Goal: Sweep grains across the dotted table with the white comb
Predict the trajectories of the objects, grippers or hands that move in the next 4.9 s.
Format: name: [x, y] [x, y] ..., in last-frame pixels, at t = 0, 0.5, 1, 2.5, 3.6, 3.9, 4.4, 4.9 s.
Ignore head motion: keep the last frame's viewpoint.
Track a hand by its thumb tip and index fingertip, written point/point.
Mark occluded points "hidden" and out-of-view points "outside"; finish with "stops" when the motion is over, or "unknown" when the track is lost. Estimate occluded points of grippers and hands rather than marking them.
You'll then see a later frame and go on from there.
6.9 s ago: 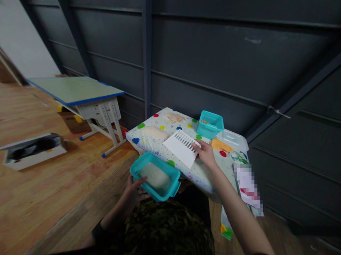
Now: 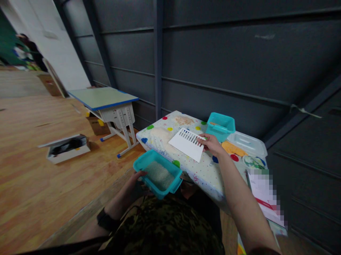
white wide-tooth comb: [188, 143] [181, 147] [179, 146] [176, 146] [189, 137] [183, 142] [182, 143] [178, 145]
right hand: [194, 140]/[197, 138] [188, 143]/[190, 140] [186, 142]/[190, 140] [183, 141]/[186, 139] [195, 134]/[198, 135] [190, 138]/[192, 137] [188, 138]/[191, 138] [186, 141]/[188, 140]

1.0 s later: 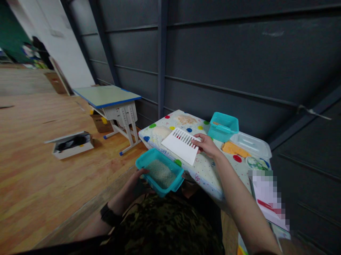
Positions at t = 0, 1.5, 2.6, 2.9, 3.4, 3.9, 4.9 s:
white wide-tooth comb: [181, 145] [178, 146] [191, 137] [186, 141] [184, 142] [180, 144] [175, 148]
right hand: [188, 142]/[192, 139] [185, 141]/[188, 139] [198, 134]/[200, 135] [192, 138]/[195, 137] [190, 137]/[193, 137] [188, 140]/[191, 139] [184, 142]/[187, 141]

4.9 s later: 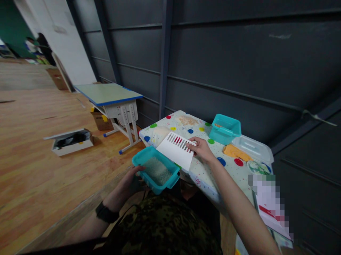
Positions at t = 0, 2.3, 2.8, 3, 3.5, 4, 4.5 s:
white wide-tooth comb: [176, 149] [171, 142] [171, 143] [179, 136] [185, 137] [181, 141] [185, 140]
right hand: [185, 144]/[188, 142] [178, 137]/[182, 137] [178, 138]/[183, 138] [187, 133]/[191, 134] [192, 133]/[194, 134] [187, 137]/[191, 136] [192, 138]/[195, 136]

